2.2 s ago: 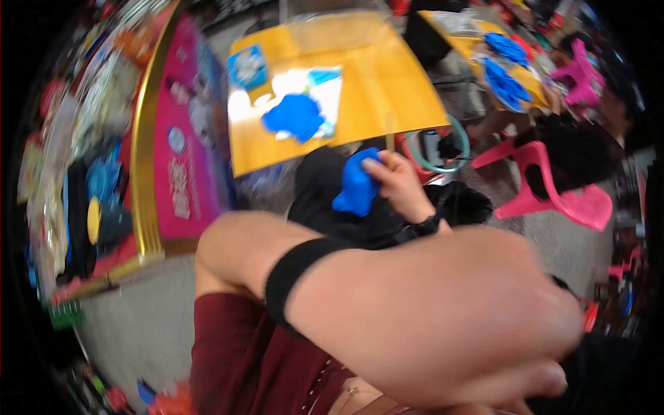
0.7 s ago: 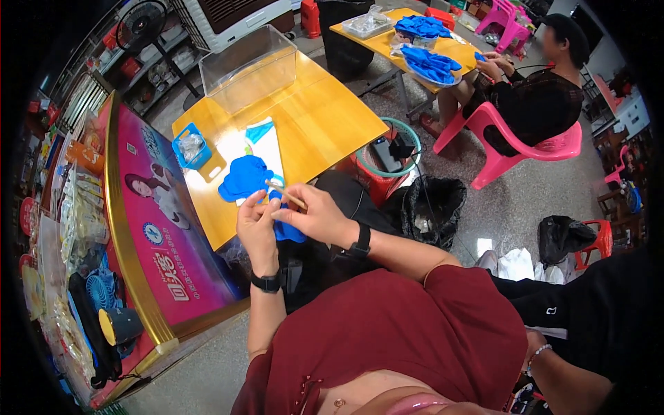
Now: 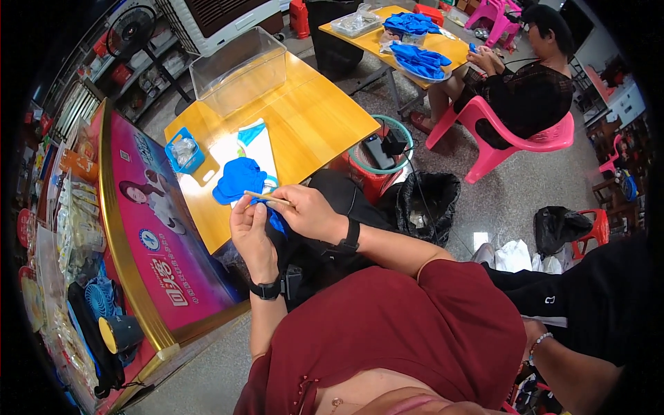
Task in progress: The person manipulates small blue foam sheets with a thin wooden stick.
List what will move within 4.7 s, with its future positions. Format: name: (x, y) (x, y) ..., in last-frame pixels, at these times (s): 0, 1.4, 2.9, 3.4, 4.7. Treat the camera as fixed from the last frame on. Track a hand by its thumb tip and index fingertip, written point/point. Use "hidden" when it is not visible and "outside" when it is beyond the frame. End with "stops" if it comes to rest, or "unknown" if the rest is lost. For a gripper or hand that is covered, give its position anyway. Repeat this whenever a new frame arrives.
small blue sheet: (274, 218) (266, 230) (257, 207) (282, 218) (254, 204)
thin wooden stick: (270, 198) (262, 202) (271, 206) (296, 189) (285, 183)
left hand: (261, 206)/(248, 194) (245, 221)/(241, 201) (256, 209)/(237, 191) (266, 214)/(268, 195) (245, 201)/(254, 207)
right hand: (275, 204)/(275, 200) (264, 213)/(267, 212) (267, 217)/(269, 218) (277, 199)/(277, 201) (283, 196)/(291, 204)

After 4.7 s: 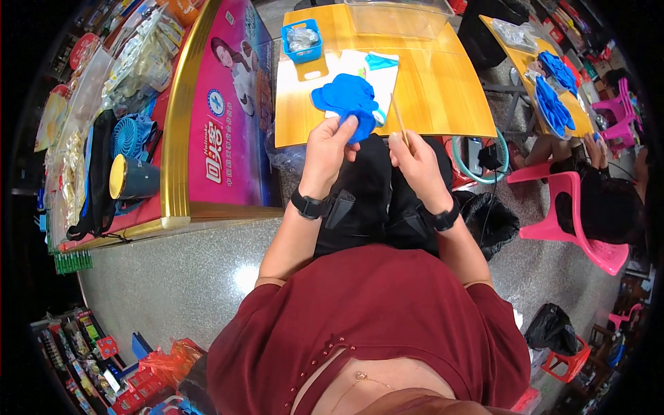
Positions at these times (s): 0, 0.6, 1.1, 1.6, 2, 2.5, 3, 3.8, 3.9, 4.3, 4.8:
small blue sheet: (360, 126) (366, 137) (375, 128) (367, 129) (362, 144) (373, 135) (379, 140) (374, 146) (374, 148) (372, 155) (376, 150)
thin wooden stick: (402, 127) (383, 147) (392, 146) (392, 142) (384, 151) (394, 140) (393, 145) (391, 152) stops
left hand: (353, 117)/(357, 129) (366, 128)/(369, 142) (378, 133)/(378, 142) (371, 130)/(368, 140) (354, 125)/(364, 119) (372, 134)/(374, 136) (382, 143)/(378, 157) (367, 127)/(372, 134) (362, 124)/(368, 125) (355, 127)/(361, 126) (358, 118)/(364, 120)
right hand: (393, 137)/(393, 148) (386, 152)/(383, 159) (394, 146)/(388, 160) (396, 145)/(391, 160) (387, 159)/(384, 170) (395, 146)/(391, 152) (393, 149)/(385, 157) (393, 156)/(387, 168) (392, 158)/(388, 169) (385, 160)/(379, 162) (389, 158)/(383, 161)

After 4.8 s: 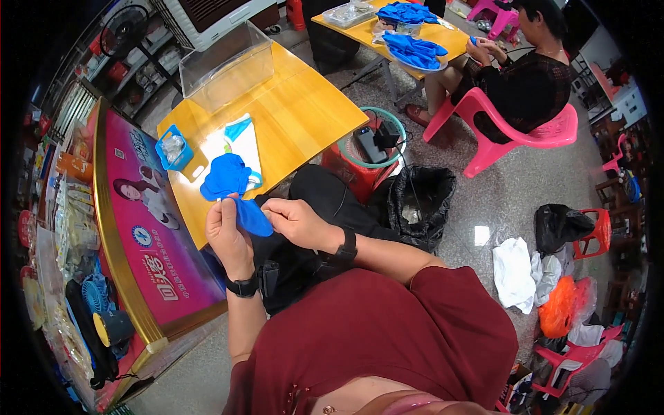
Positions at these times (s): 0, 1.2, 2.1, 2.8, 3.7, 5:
small blue sheet: (252, 217) (252, 200) (284, 149) (295, 136) stops
small blue sheet: hidden hidden hidden (225, 175) (260, 190) (266, 191)
thin wooden stick: (265, 212) (279, 163) (296, 111) (293, 150) (279, 185) hidden
left hand: (225, 201)/(231, 199) (244, 189)/(253, 191) (251, 197)/(255, 201) (212, 178)/(203, 175) (245, 181)/(241, 165) (258, 189)/(241, 178)
right hand: (265, 216)/(264, 220) (283, 182)/(289, 189) (291, 126)/(294, 134) (296, 160)/(295, 160) (269, 182)/(266, 190) (274, 184)/(274, 177)

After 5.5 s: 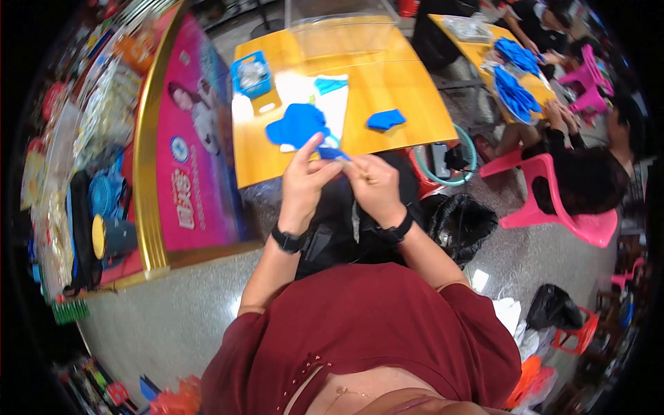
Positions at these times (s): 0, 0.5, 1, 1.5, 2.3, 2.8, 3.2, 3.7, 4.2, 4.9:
small blue sheet: (332, 155) (333, 163) (338, 182) (364, 183) (341, 187) (337, 167) (335, 156) (350, 181) (345, 172) (336, 174)
thin wooden stick: (355, 165) (360, 153) (350, 165) (377, 156) (378, 151) (370, 152) (369, 173) (375, 150) (383, 163) (371, 160)
left hand: (337, 162)/(321, 138) (339, 163)/(326, 135) (337, 159)/(328, 133) (349, 169)/(352, 149) (353, 171)/(347, 152) (343, 172)/(337, 153) (331, 166)/(316, 146) (337, 178)/(348, 164) (335, 165)/(334, 148) (332, 167)/(338, 164)
right hand: (349, 166)/(346, 160) (348, 159)/(350, 164) (348, 169)/(350, 171) (367, 165)/(365, 164) (354, 168)/(353, 164) (352, 165)/(350, 166) (348, 176)/(344, 180) (353, 158)/(349, 159) (364, 160)/(359, 162) (352, 174)/(349, 175)

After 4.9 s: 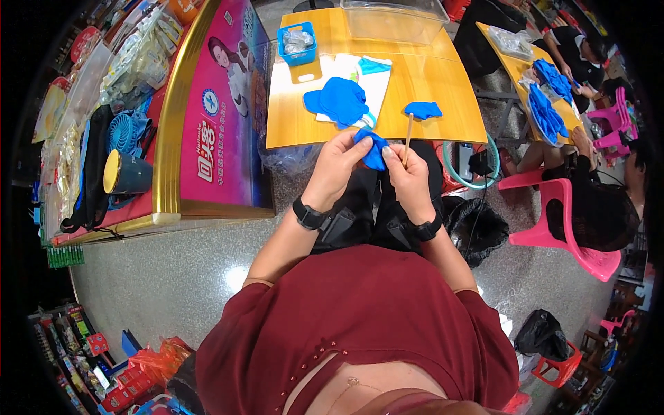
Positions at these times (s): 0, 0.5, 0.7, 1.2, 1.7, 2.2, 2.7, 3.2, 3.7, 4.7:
small blue sheet: (371, 148) (355, 140) (357, 144) (370, 155) (367, 144) (364, 146) (361, 142) (370, 145) stops
thin wooden stick: (408, 142) (386, 147) (383, 153) (384, 166) (383, 164) (381, 162) (380, 159) hidden hidden hidden
left hand: (371, 140)/(375, 139) (347, 125)/(354, 124) (351, 130)/(359, 129) (379, 152)/(378, 156) (369, 136)/(368, 156) (364, 138)/(369, 159) (351, 127)/(359, 129) (367, 138)/(370, 145) (375, 144)/(377, 148) (368, 134)/(365, 124)
right hand: (387, 152)/(383, 153) (392, 166)/(386, 165) (389, 169)/(384, 168) (384, 170)/(379, 173) (375, 158)/(368, 167) (372, 160)/(368, 171) (379, 161)/(374, 178) stops

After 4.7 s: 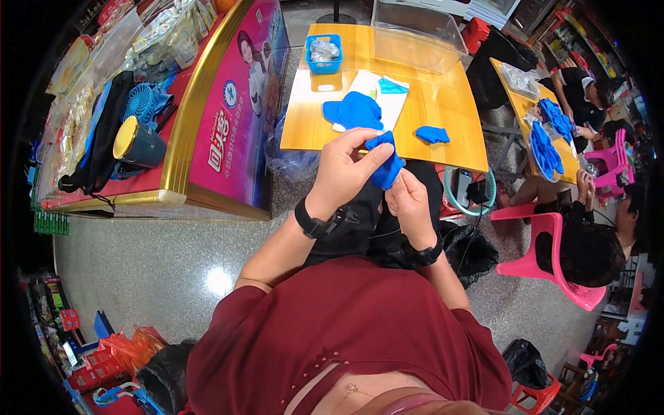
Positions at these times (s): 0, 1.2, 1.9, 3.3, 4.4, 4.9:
thin wooden stick: hidden (389, 212) (395, 175) (404, 166) (397, 182) (410, 175)
left hand: (386, 146)/(384, 137) (378, 140)/(374, 123) (391, 168)/(393, 163) (378, 142)/(380, 147) (395, 170)/(399, 163) (390, 165)/(390, 167)
right hand: (394, 175)/(383, 185) (392, 167)/(381, 185) (399, 181)/(395, 197) (406, 178)/(398, 194) (398, 187)/(391, 205) (411, 180)/(399, 194)

